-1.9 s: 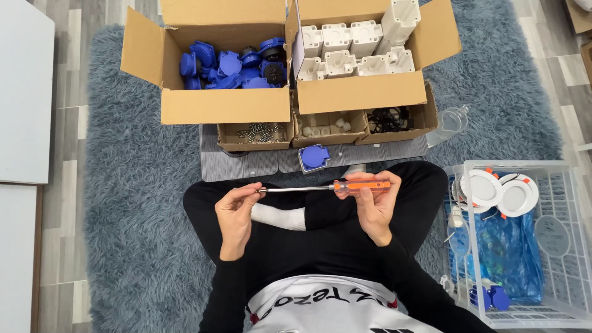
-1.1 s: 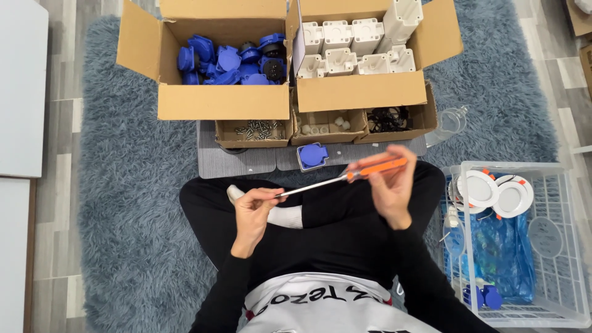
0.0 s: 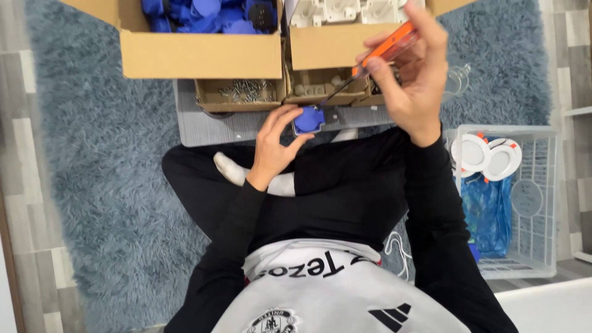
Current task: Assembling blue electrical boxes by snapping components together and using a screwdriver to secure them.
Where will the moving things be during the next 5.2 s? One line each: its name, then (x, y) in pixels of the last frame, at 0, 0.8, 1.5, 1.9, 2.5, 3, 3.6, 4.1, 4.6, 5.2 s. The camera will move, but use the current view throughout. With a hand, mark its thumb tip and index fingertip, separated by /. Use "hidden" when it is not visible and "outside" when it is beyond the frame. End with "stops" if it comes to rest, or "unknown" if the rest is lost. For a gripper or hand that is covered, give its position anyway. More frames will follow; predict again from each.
orange-handled screwdriver: (364, 67) (348, 59) (346, 69) (345, 69) (343, 66) (342, 76) (342, 76) (340, 78) stops
right hand: (370, 61)/(409, 10) (328, 46)/(357, 3) (337, 70)/(343, 12) (323, 55)/(342, 1) (320, 63)/(334, 14) (353, 76)/(325, 17) (312, 70)/(336, 25) (344, 82)/(330, 19) (316, 66)/(335, 21) (325, 73)/(323, 29)

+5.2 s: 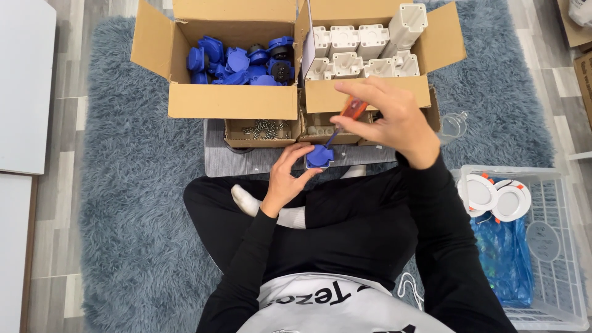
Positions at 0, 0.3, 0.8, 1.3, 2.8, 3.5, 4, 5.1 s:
orange-handled screwdriver: (344, 118) (345, 120) (344, 122) (342, 121) (309, 133) (314, 136) (332, 139) (367, 160)
small metal screw: hidden hidden hidden hidden hidden hidden (278, 126) (297, 143)
left hand: (322, 169)/(314, 146) (322, 170)/(314, 146) (322, 169)/(314, 146) (323, 170)/(314, 147) (324, 170)/(317, 149) (323, 170)/(316, 149) (305, 167)/(297, 154) (279, 135)/(288, 130)
right hand: (335, 118)/(333, 85) (338, 121)/(333, 85) (342, 125)/(338, 92) (344, 127)/(335, 95) (307, 138)/(317, 131) (311, 142)/(322, 135) (345, 146)/(365, 139) (397, 166)/(413, 160)

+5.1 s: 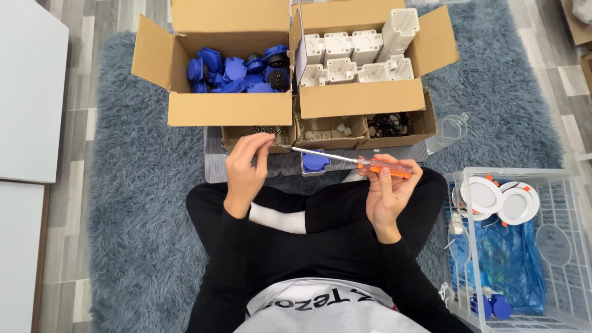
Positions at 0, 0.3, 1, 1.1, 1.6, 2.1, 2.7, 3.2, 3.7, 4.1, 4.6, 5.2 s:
orange-handled screwdriver: (357, 162) (357, 163) (346, 169) (346, 170) (346, 170) (348, 173) (347, 177) (356, 167) (378, 154) (377, 141) (356, 148) (346, 152)
small metal screw: (288, 147) (289, 151) (279, 165) (279, 165) (277, 168) (279, 170) (278, 170) (285, 174) (304, 173) (321, 159) (317, 164) (313, 168)
left hand: (267, 140)/(275, 135) (270, 133)/(275, 131) (271, 164)/(270, 161) (271, 165)/(270, 161) (272, 168)/(271, 164) (272, 169)/(271, 165) (271, 170)/(270, 166) (280, 176)/(280, 172) (297, 174)/(296, 164) (323, 176)/(310, 153) (325, 171)/(313, 156) (324, 170)/(314, 156)
right hand: (387, 167)/(403, 162) (389, 168)/(403, 163) (380, 170)/(393, 162) (380, 171)/(393, 163) (380, 172)/(394, 164) (377, 176)/(394, 169) (373, 182)/(393, 178) (383, 167)/(409, 149) (402, 151)/(446, 121) (391, 140)/(426, 111) (364, 151)/(387, 115) (352, 157)/(360, 124)

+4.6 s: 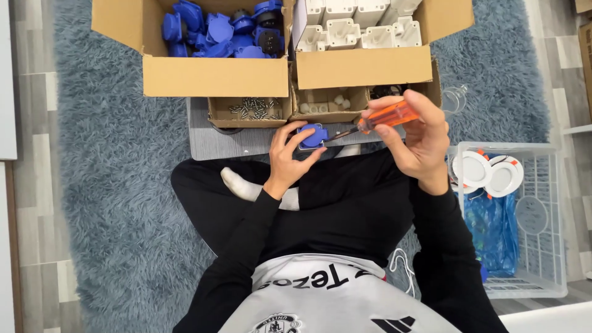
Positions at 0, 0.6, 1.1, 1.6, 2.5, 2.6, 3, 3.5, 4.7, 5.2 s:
orange-handled screwdriver: (370, 124) (361, 128) (357, 125) (352, 123) (350, 130) (351, 131) (355, 120) (351, 127) stops
right hand: (377, 126)/(411, 86) (365, 133)/(381, 97) (348, 126)/(364, 92) (365, 130)/(351, 89) (365, 127)/(341, 99) (369, 128)/(345, 92) (334, 115)/(350, 85) (367, 129)/(341, 89) (336, 127)/(341, 100) (365, 132)/(337, 87)

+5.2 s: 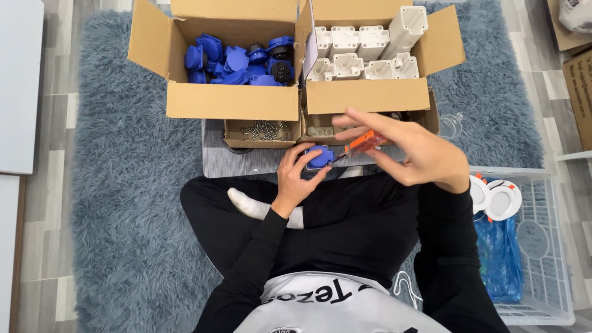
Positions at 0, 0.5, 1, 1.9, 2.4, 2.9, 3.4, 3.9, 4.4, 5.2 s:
orange-handled screwdriver: (356, 146) (354, 143) (354, 150) (353, 149) (373, 139) (316, 132) (311, 130) (341, 141) (363, 171) (355, 176)
small metal screw: hidden hidden hidden hidden hidden hidden hidden (288, 121) (287, 158) (281, 170)
left hand: (330, 165)/(321, 150) (330, 165)/(321, 150) (329, 165)/(320, 150) (330, 166)/(320, 151) (330, 167)/(321, 151) (329, 164)/(321, 148) (331, 165)/(322, 149) (322, 163)/(315, 151) (293, 165)/(287, 146) (281, 172)/(278, 169)
right hand: (369, 149)/(346, 109) (339, 134)/(343, 116) (358, 154)/(345, 131) (347, 161)/(355, 127) (387, 137)/(428, 116) (317, 140)/(332, 136) (304, 134)/(317, 126) (352, 149)/(379, 145) (386, 179)/(411, 174) (386, 179)/(403, 173)

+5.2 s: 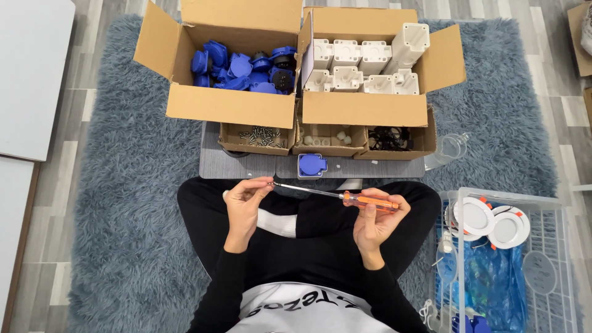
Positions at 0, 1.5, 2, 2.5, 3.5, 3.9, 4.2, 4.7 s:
orange-handled screwdriver: (342, 196) (313, 202) (284, 199) (254, 174) (273, 153) (293, 160) (303, 163) (305, 163)
small metal screw: (271, 183) hidden hidden (289, 185) (304, 169) (305, 178) (305, 181) (304, 188)
left hand: (270, 185)/(268, 182) (310, 209)/(311, 192) (292, 201)/(294, 183) (260, 177)/(225, 152) (276, 156)/(248, 133) (303, 168)/(294, 141) (316, 169)/(313, 152) (313, 168)/(318, 147)
right hand: (373, 203)/(392, 198) (305, 206)/(316, 191) (311, 189)/(325, 163) (305, 178)/(316, 160) (305, 180)/(317, 162) (304, 184)/(314, 168) stops

